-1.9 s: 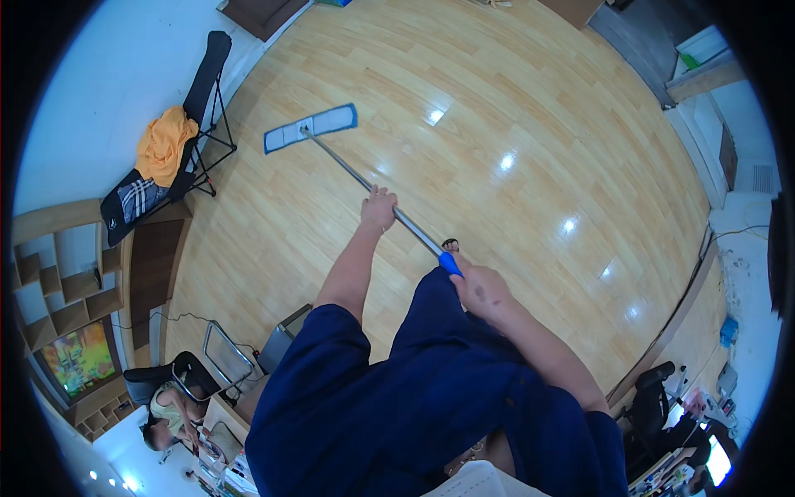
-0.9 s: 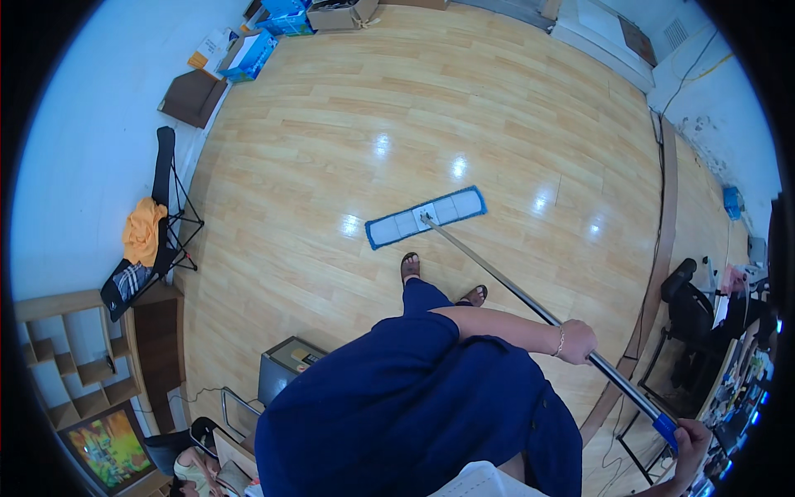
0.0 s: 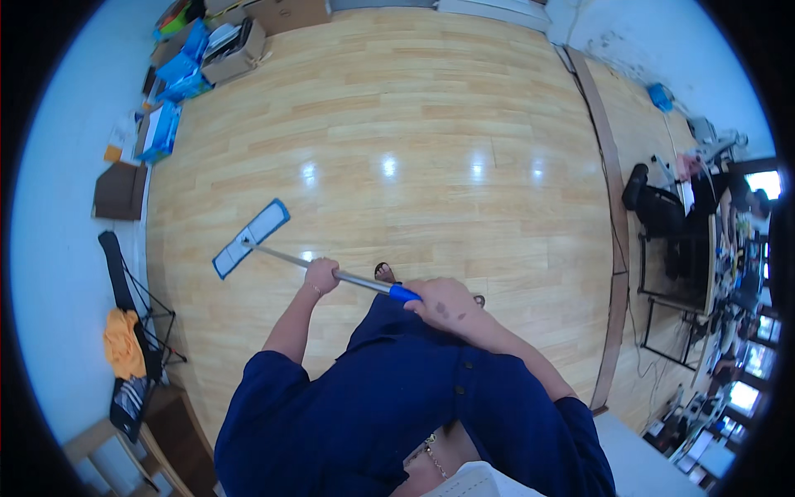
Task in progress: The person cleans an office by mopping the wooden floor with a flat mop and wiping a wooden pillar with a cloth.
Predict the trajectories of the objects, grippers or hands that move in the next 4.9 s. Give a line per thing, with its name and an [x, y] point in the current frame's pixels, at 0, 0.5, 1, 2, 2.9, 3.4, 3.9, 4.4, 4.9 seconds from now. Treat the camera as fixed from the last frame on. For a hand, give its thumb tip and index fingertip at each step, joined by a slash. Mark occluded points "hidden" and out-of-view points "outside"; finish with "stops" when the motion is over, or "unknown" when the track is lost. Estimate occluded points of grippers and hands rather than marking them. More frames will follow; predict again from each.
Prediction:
flat mop with metal handle and blue grip: [250, 241] [399, 262] [579, 268] [641, 252] [550, 355] [408, 359] [532, 379] [649, 353] [650, 345]
left hand: [338, 274]/[334, 274] [477, 319]/[473, 315] [606, 392]/[605, 387] [658, 358]/[654, 355] [587, 354]/[577, 359] [444, 346]/[431, 355] [558, 375]/[547, 376] [636, 416]/[634, 414] [640, 410]/[639, 410]
right hand: [412, 303]/[411, 288] [591, 365]/[591, 352] [663, 462]/[674, 451] [725, 418]/[728, 414] [688, 390]/[689, 386] [552, 416]/[544, 418] [649, 428]/[648, 426] [675, 480]/[676, 475] [681, 481]/[691, 471]

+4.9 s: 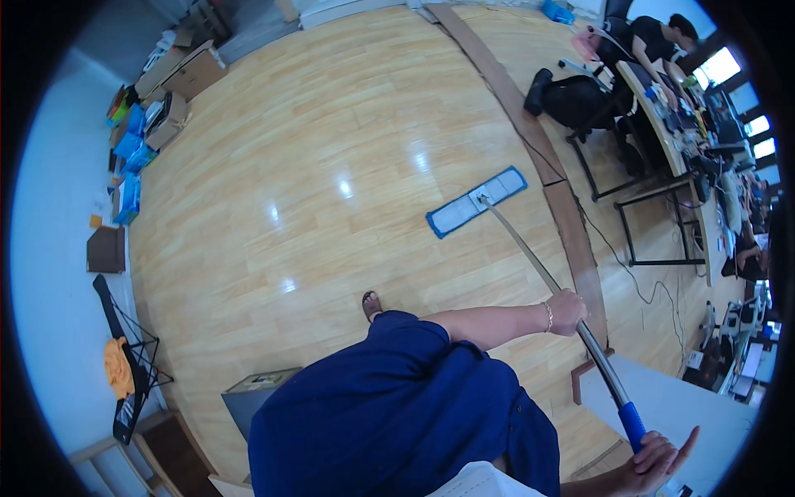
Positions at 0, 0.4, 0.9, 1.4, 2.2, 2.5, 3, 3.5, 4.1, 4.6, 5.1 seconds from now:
flat mop with metal handle and blue grip: [481, 200] [345, 225] [226, 277] [208, 308] [137, 328] [128, 337] [131, 330] [188, 320] [281, 314] [228, 389] [309, 320]
left hand: [570, 324]/[568, 323] [509, 321]/[497, 325] [388, 291]/[380, 301] [334, 279]/[331, 283] [207, 317]/[191, 317] [224, 351]/[212, 352] [216, 343]/[199, 345] [275, 317]/[273, 316] [413, 389]/[410, 378] [119, 445]/[95, 389] [147, 482]/[145, 472]
right hand: [675, 455]/[700, 426] [683, 449]/[717, 398] [525, 367]/[522, 298] [379, 240]/[367, 225] [190, 312]/[195, 310] [161, 325]/[165, 325] [180, 316]/[182, 314] [286, 353]/[285, 338] outside [214, 382]/[225, 369] [285, 383]/[290, 377]

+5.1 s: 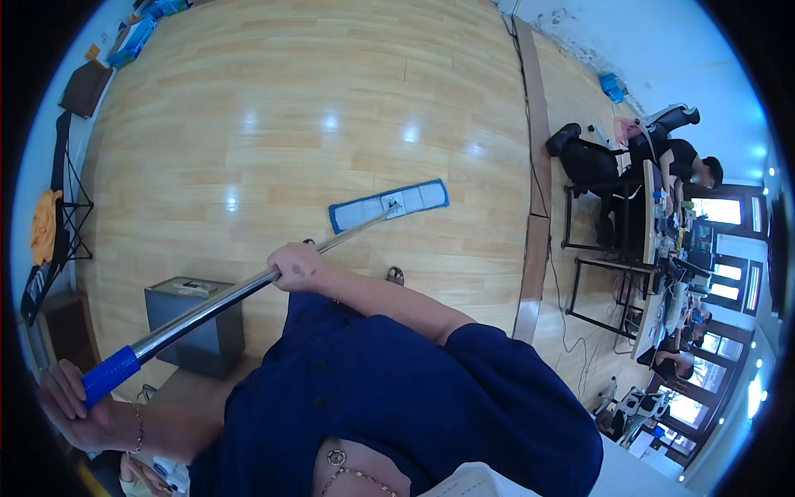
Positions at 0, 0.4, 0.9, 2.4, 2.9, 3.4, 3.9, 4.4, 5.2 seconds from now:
flat mop with metal handle and blue grip: [391, 205] [527, 268] [549, 287] [505, 390] [567, 381] [507, 395] [392, 405] [522, 392] [561, 422]
right hand: [275, 284]/[283, 279] [418, 300]/[422, 296] [468, 296]/[480, 299] [395, 406]/[395, 403] [486, 368]/[491, 364] [393, 416]/[392, 412] [320, 458]/[321, 454] [414, 427]/[415, 424] [472, 405]/[476, 401]

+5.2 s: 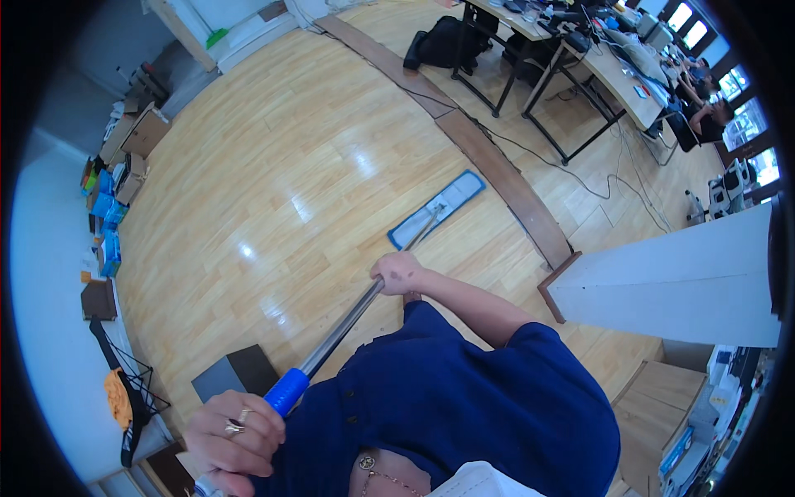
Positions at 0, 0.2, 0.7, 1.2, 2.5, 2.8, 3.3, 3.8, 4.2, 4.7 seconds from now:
flat mop with metal handle and blue grip: [439, 210] [404, 262] [404, 392] [358, 305] [570, 271] [538, 270] [415, 361] [349, 425] [424, 426] [581, 361]
left hand: outside/[273, 478] outside [479, 353]/[475, 349] [484, 336]/[471, 340] [587, 318]/[583, 321] [582, 322]/[581, 321] [517, 366]/[513, 365] [396, 398]/[389, 406] [454, 394]/[449, 402] [582, 367]/[577, 370]
right hand: [379, 288]/[387, 283] [344, 330]/[345, 322] outside/[552, 487] [659, 443]/[642, 448] [700, 406]/[691, 413] [690, 421]/[684, 414] [673, 434]/[665, 423] [514, 483]/[517, 478] [585, 475]/[592, 472] [669, 463]/[666, 463]

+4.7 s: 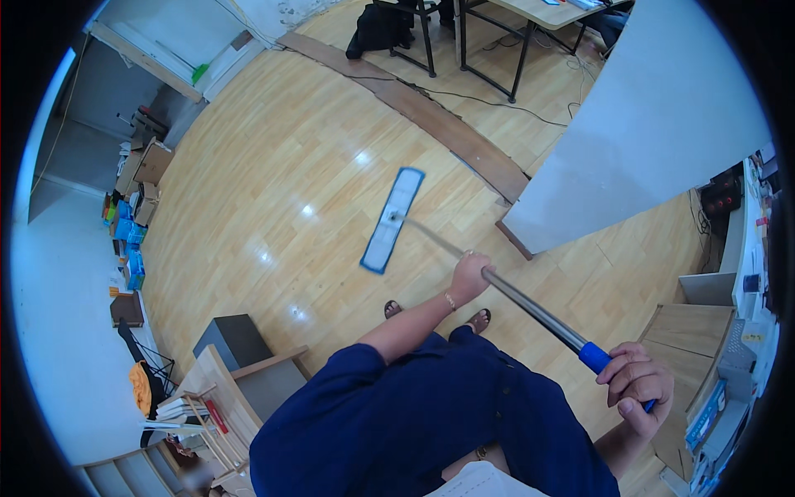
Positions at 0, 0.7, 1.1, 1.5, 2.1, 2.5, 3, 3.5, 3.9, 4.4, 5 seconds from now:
flat mop with metal handle and blue grip: [394, 217] [371, 271] [294, 341] [289, 331] [397, 293] [448, 287] [353, 338] [338, 368] [387, 354] [511, 332] [441, 385]
left hand: [489, 268]/[483, 273] [486, 305]/[480, 308] [382, 333]/[375, 337] [355, 341]/[348, 342] [498, 340]/[489, 338] [518, 331]/[514, 327] [474, 351]/[464, 356] [411, 361]/[403, 369] [460, 355]/[455, 361] [578, 364]/[577, 362] [532, 384]/[529, 383]
right hand: [618, 406]/[621, 409] [611, 456]/[616, 441] [462, 437]/[461, 430] [423, 424]/[418, 428] [585, 494]/[580, 489] outside/[606, 491] outside outside [576, 475]/[563, 475] [673, 480]/[666, 477] [654, 489]/[651, 477]

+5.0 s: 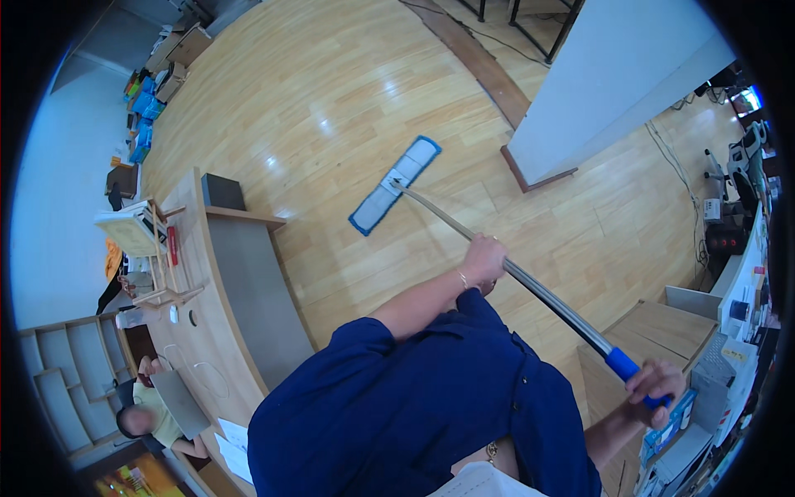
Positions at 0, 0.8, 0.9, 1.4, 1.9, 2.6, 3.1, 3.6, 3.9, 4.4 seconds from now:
flat mop with metal handle and blue grip: [396, 184] [310, 264] [322, 273] [474, 268] [524, 264] [346, 238] [336, 219] [343, 249] [295, 249] [294, 290]
left hand: [498, 265]/[495, 264] [391, 290]/[384, 296] [404, 294]/[397, 301] [530, 316]/[523, 319] [568, 338]/[566, 337] [422, 274]/[423, 272] [419, 272]/[418, 268] [464, 313]/[462, 311] [398, 289]/[394, 291] [402, 305]/[397, 315]
right hand: [658, 410]/[651, 391] [495, 408]/[482, 406] [518, 417]/[506, 415] [637, 459]/[628, 455] [648, 485]/[653, 470] [538, 398]/[532, 391] [530, 374]/[518, 370] [613, 397]/[601, 387] [515, 368]/[495, 366] [511, 408]/[496, 406]

